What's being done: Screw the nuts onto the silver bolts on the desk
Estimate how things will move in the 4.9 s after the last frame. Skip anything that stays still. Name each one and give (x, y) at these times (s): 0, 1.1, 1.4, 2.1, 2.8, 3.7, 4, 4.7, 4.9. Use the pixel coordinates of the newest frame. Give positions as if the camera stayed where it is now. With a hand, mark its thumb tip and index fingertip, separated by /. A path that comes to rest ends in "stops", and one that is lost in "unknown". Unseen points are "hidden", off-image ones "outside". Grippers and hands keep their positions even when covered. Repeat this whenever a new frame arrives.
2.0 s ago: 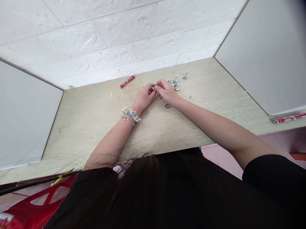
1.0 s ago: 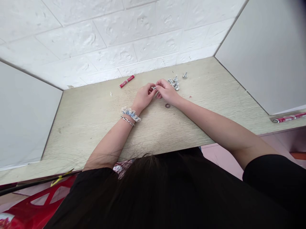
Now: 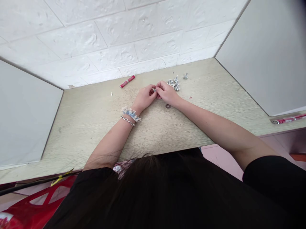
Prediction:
left hand: (157, 91)/(158, 90) (157, 92)/(158, 90) (157, 91)/(157, 91) (155, 88)/(156, 90) (154, 85)/(155, 88) (157, 88)/(159, 86) stops
right hand: (157, 89)/(157, 89) (157, 89)/(157, 90) (157, 89)/(157, 90) (156, 89)/(155, 87) (152, 89)/(154, 88) (154, 82)/(156, 91) (155, 83)/(156, 90) (158, 88)/(157, 88) (158, 81)/(157, 87)

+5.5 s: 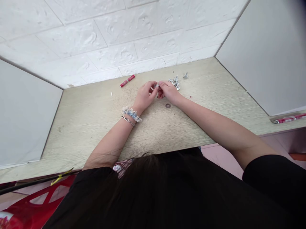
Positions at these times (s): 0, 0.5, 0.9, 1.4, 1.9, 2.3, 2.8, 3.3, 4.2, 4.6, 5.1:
right hand: (156, 79)/(158, 89) (158, 86)/(158, 86) (156, 76)/(158, 86) (156, 81)/(158, 86) (159, 92)/(156, 86) (155, 89)/(153, 88) (156, 88)/(154, 84) (156, 87)/(154, 85) (157, 86)/(154, 85) (159, 87)/(154, 85) (158, 89)/(154, 85)

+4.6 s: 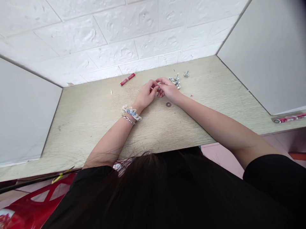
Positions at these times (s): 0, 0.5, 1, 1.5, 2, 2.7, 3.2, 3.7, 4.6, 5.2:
right hand: (159, 86)/(155, 84) (159, 88)/(154, 84) (159, 91)/(155, 85) (158, 90)/(155, 86) (158, 91)/(154, 87) (158, 91)/(154, 87) (158, 91)/(154, 87) (159, 91)/(154, 87) (157, 79)/(156, 85) (155, 77)/(156, 88)

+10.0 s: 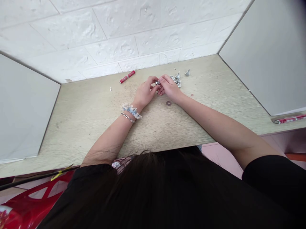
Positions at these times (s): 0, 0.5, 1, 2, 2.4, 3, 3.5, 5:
left hand: (158, 86)/(158, 80) (158, 87)/(159, 81) (158, 86)/(158, 82) (157, 87)/(159, 83) (158, 87)/(159, 83) (158, 88)/(160, 83) (157, 90)/(159, 86) (150, 85)/(156, 85)
right hand: (157, 74)/(157, 82) (156, 73)/(157, 86) (155, 79)/(157, 86) (156, 84)/(157, 87) (155, 83)/(157, 87) (155, 84)/(156, 88) (155, 86)/(156, 91) (150, 98)/(151, 98)

